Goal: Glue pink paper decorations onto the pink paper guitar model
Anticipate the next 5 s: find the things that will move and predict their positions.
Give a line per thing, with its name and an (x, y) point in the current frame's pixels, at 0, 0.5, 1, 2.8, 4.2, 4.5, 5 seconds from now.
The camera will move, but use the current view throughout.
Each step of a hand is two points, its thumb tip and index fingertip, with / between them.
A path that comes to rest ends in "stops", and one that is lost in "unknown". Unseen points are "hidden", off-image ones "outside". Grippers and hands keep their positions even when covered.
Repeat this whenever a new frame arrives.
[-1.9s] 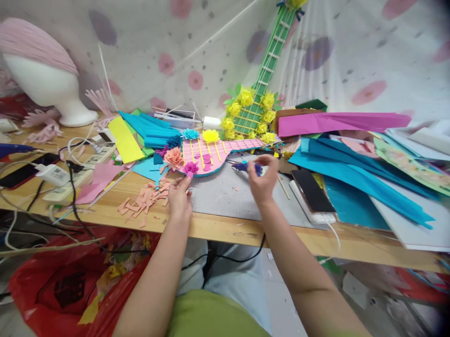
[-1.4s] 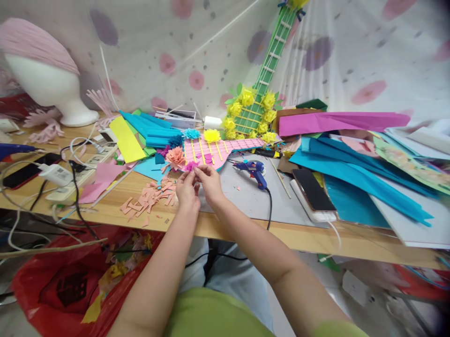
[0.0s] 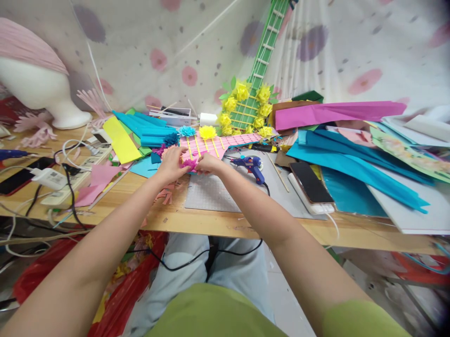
small pink paper piece: hidden hidden hidden (217, 156) (218, 170) (219, 170) (222, 171)
left hand: (189, 167)/(189, 152) (192, 171)/(193, 151) (189, 170)/(195, 150) (219, 157)/(220, 157) (222, 171)/(218, 169) stops
right hand: (194, 171)/(196, 169) (195, 167)/(198, 167) (197, 166)/(200, 163) (247, 162)/(249, 164) (240, 173)/(250, 180) (241, 172)/(250, 180) (241, 162)/(244, 169)

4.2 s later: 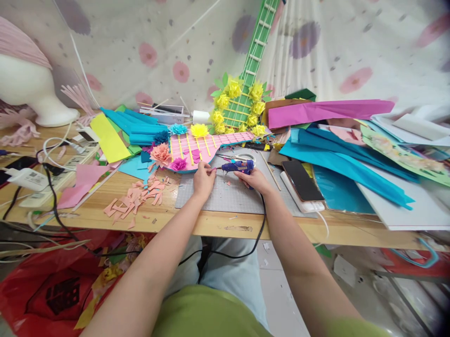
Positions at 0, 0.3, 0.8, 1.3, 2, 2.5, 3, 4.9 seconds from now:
blue hot glue gun: (240, 167) (241, 166) (243, 158) (245, 154) (247, 148) (242, 155) stops
small pink paper piece: (210, 169) (211, 170) (213, 171) (189, 149) (167, 146) (169, 151) hidden hidden
left hand: (214, 170)/(209, 168) (215, 170)/(209, 168) (215, 169)/(210, 167) (192, 150)/(186, 148) (170, 146)/(162, 144) (176, 152)/(169, 148) (180, 150)/(174, 144) (180, 165)/(178, 144)
right hand: (232, 172)/(242, 179) (232, 171)/(242, 179) (233, 161)/(236, 168) unknown

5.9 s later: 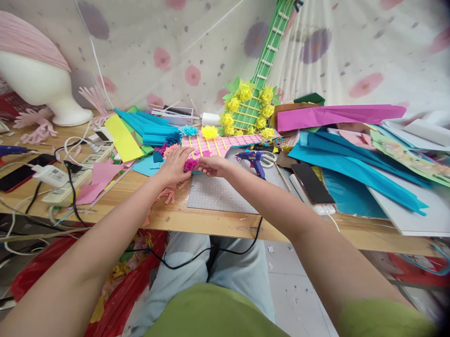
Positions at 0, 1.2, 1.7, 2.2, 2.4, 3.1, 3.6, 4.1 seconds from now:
blue hot glue gun: (253, 158) (253, 158) (253, 158) (255, 158) (254, 158) (257, 151) (257, 158) (249, 168)
small pink paper piece: hidden hidden hidden hidden hidden (207, 154) (221, 171) (219, 171)
left hand: (188, 170)/(195, 150) (210, 158)/(209, 154) (206, 156)/(208, 154) (205, 157)/(208, 152) (204, 158)/(206, 156) (207, 160)/(206, 152) (221, 173)/(218, 169) (220, 171)/(215, 171)
right hand: (197, 162)/(197, 167) (235, 170)/(236, 171) (253, 171)/(265, 178) (251, 169)/(260, 166) (250, 167)/(257, 164) (249, 159)/(251, 160) (249, 165)/(253, 169) (243, 175)/(247, 176)

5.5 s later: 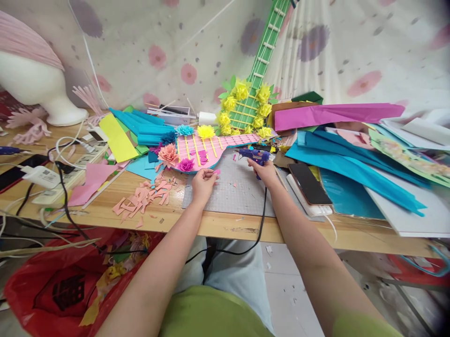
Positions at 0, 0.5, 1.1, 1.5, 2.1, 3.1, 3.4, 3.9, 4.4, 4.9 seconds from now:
small pink paper piece: (217, 172) (199, 160) (201, 159) (197, 155) (196, 162) (189, 164) (189, 165) (189, 165) (189, 165) hidden
left hand: (219, 172)/(213, 172) (201, 160)/(195, 161) (200, 151)/(197, 153) (200, 155)/(199, 155) (197, 167)/(200, 165) (187, 165)/(189, 165) (187, 165)/(189, 165) (186, 165)/(189, 165) (186, 164)/(189, 164) (181, 159)/(183, 159)
right hand: (247, 159)/(250, 166) (243, 159)/(254, 155) (204, 156)/(205, 155) (197, 153)/(202, 156) (212, 159)/(210, 157) (195, 163)/(194, 157) (191, 164)/(192, 156) (194, 165)/(189, 158) (191, 168)/(187, 158) (200, 157)/(200, 149)

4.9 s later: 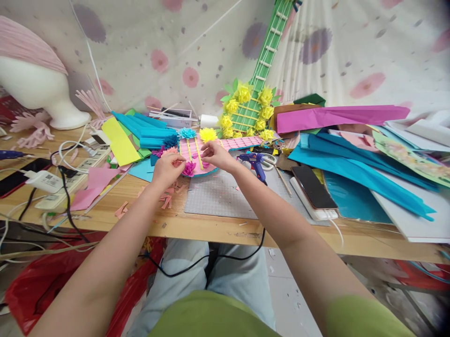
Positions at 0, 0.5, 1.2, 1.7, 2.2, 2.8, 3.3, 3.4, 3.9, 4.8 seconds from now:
blue hot glue gun: (254, 160) (254, 160) (254, 160) (254, 159) (253, 159) (257, 164) (260, 162) (262, 159) (257, 165) (243, 171)
small pink paper piece: hidden hidden hidden (207, 158) (211, 158) (222, 174) (214, 172) stops
left hand: (184, 162)/(186, 162) (195, 155)/(197, 156) (204, 160)/(206, 158) (202, 162)/(205, 157) (208, 160)/(209, 155) (220, 176)/(218, 172) (212, 174)/(208, 170) stops
right hand: (203, 160)/(202, 152) (231, 166)/(229, 167) (250, 169)/(257, 177) (257, 165)/(263, 171) (246, 164)/(252, 162) (252, 170)/(252, 176) (254, 165)/(254, 174) (257, 164)/(256, 171) (250, 170)/(250, 178) (236, 176)/(241, 181)

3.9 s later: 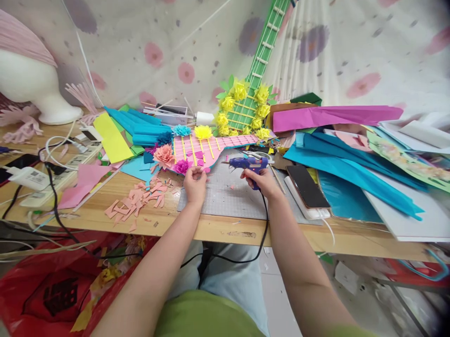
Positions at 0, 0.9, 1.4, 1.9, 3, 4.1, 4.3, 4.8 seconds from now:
blue hot glue gun: (250, 164) (236, 170) (236, 169) (235, 171) (254, 160) stops
small pink paper piece: (207, 169) (208, 170) (208, 170) (208, 171) (211, 173) (208, 167) (206, 167) (196, 165)
left hand: (204, 172)/(200, 169) (205, 172)/(201, 169) (205, 172)/(201, 169) (205, 172)/(201, 169) (207, 172)/(212, 148) (187, 156)/(193, 139) (193, 172)/(197, 159) (183, 165)/(185, 166)
right hand: (244, 169)/(244, 177) (229, 175)/(235, 180) (230, 174)/(236, 180) (229, 177)/(232, 179) (234, 164)/(238, 155) (212, 169)/(214, 159) (210, 169)/(214, 159) (195, 170)/(201, 164)

